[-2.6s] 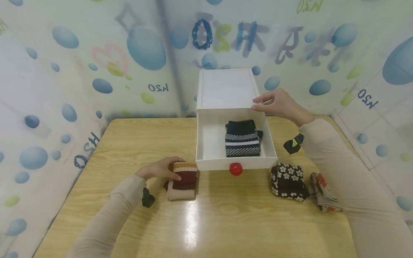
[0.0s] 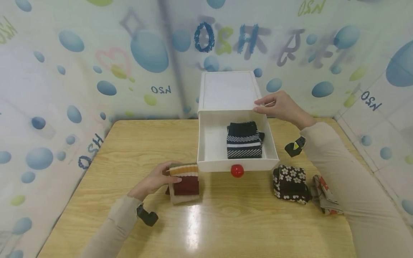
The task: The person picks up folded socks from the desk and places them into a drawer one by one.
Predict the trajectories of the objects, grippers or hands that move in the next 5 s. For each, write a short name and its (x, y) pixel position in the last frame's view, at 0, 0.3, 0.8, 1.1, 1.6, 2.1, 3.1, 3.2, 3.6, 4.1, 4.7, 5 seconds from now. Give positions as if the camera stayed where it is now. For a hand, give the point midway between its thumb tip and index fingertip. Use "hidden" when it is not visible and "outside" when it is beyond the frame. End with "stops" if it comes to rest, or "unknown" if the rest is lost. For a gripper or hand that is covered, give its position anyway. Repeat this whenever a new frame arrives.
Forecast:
folded maroon, cream and mustard socks: (185, 183) (180, 179) (165, 169) (158, 160) (164, 153) (196, 132) (223, 130) (225, 133) (226, 138) stops
left hand: (179, 172) (173, 168) (155, 158) (148, 153) (154, 141) (183, 118) (216, 115) (218, 119) (221, 126) (222, 129) stops

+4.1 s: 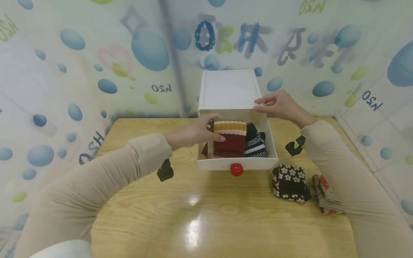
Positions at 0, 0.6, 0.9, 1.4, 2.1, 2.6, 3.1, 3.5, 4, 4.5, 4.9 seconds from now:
left hand: (222, 128) (220, 130) (221, 130) (216, 120) (213, 116) (207, 125) (207, 153) (211, 177) (217, 180) (229, 175) (233, 174)

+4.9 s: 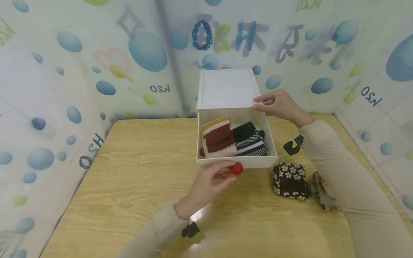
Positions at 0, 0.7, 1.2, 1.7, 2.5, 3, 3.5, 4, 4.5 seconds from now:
white drawer with red knob: (236, 144) (236, 144) (235, 140) (235, 135) (233, 129) (232, 124) (231, 120) stops
left hand: (232, 173) (233, 171) (233, 163) (232, 154) (230, 139) (229, 129) (228, 124) stops

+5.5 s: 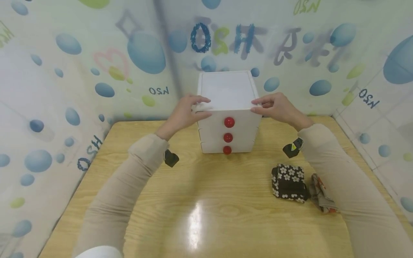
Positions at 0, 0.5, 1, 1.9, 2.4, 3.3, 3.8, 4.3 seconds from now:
right hand: (249, 107) (249, 107) (249, 107) (257, 111) (240, 135) (224, 138) (224, 140) (227, 153)

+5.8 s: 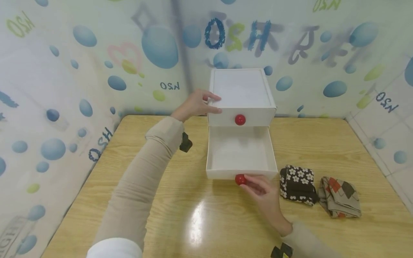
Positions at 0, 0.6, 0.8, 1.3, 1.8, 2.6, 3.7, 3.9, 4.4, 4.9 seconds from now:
right hand: (240, 184) (239, 188) (240, 188) (243, 191) (278, 181) (297, 166) (291, 170) (291, 170) (293, 167) (294, 165)

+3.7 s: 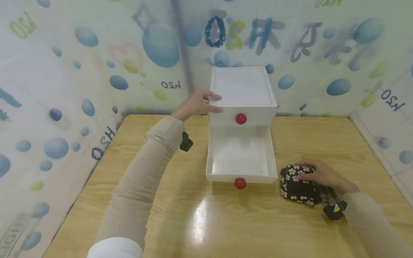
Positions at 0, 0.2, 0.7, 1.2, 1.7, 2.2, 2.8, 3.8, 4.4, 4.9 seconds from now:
folded dark socks with white flowers: (299, 184) (298, 184) (297, 183) (297, 183) (299, 183) (307, 171) (307, 150) (246, 144) (234, 150) (230, 151)
right hand: (293, 170) (292, 169) (294, 167) (295, 165) (299, 166) (308, 156) (309, 134) (249, 128) (237, 135) (234, 136)

